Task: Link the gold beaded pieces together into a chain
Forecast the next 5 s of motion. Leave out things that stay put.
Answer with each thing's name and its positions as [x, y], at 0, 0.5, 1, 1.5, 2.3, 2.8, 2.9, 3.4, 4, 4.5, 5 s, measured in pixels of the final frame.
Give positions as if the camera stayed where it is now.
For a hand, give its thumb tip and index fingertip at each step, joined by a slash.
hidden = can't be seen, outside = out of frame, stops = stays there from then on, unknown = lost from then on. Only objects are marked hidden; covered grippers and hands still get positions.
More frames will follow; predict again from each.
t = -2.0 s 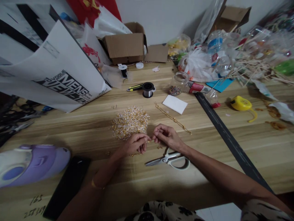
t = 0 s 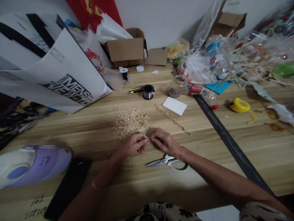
right hand: [153, 139]/[152, 142] [154, 136]/[154, 138] [153, 140]/[152, 143] [149, 144]/[146, 146] [151, 138]/[153, 140] [151, 139]/[152, 140] [151, 139]/[152, 140] [151, 139]/[152, 141] [151, 139]/[152, 141] [151, 140]/[152, 142] [153, 142]/[155, 145]

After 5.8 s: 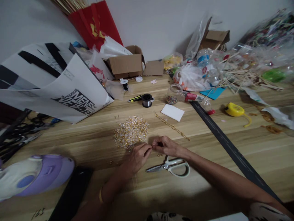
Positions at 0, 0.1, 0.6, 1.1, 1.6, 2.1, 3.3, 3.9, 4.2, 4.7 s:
left hand: [151, 150]/[153, 151] [151, 149]/[153, 151] [150, 147]/[150, 151] [151, 146]/[150, 149] [151, 149]/[151, 150] [150, 147]/[151, 149] [149, 146]/[149, 149] [150, 145]/[149, 148] [149, 144]/[148, 148] [148, 143]/[147, 146]
right hand: [154, 148]/[156, 151] [154, 148]/[156, 150] [152, 147]/[152, 148] [151, 145]/[153, 148] [151, 145]/[153, 148] [151, 145]/[153, 148] [150, 146]/[153, 148] [151, 147]/[154, 149] [151, 147]/[153, 149] [151, 148]/[149, 148]

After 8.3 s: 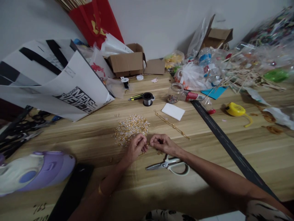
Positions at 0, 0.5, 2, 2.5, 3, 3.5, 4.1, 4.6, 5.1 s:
short gold beaded chain: [148, 145] [149, 143] [148, 143] [150, 144] [150, 144] [149, 150] [144, 160] [141, 157] [145, 154]
left hand: [148, 139]/[146, 143] [148, 140]/[146, 142] [149, 142]/[146, 141] [152, 144]/[149, 142] [151, 144]/[150, 145] [152, 149]/[149, 150] [148, 160]/[146, 159] [144, 156]/[141, 156] [147, 150]/[145, 150]
right hand: [150, 145]/[153, 146] [151, 143]/[153, 144] [150, 142]/[152, 144] [151, 142]/[152, 145] [151, 142]/[152, 145] [153, 139]/[147, 133] [146, 103]/[143, 97] unknown

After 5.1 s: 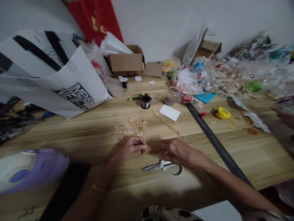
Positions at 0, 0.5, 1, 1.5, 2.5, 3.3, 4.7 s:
short gold beaded chain: [145, 151] [144, 150] [144, 148] [144, 148] [146, 146] [146, 145] [146, 143]
left hand: [147, 147]/[145, 148] [148, 145]/[145, 146] [148, 142]/[144, 143] [148, 145]/[143, 143] [148, 142]/[145, 141] [148, 141]/[146, 141] [147, 140]/[145, 142]
right hand: [161, 158]/[157, 153] [149, 145]/[148, 147] [148, 145]/[148, 146] [148, 148]/[145, 148] [148, 141]/[147, 141] [147, 142]/[147, 143] [149, 139]/[150, 141]

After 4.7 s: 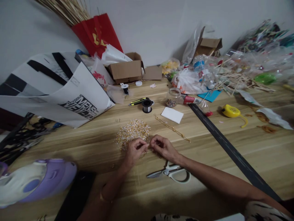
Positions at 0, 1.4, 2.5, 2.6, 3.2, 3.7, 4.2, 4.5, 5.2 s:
left hand: [149, 145]/[147, 148] [149, 144]/[147, 147] [145, 139]/[143, 141] [146, 139]/[143, 142] [147, 141]/[146, 144] [151, 145]/[150, 149] [151, 144]/[150, 147] [154, 150]/[151, 150] [153, 147]/[152, 150]

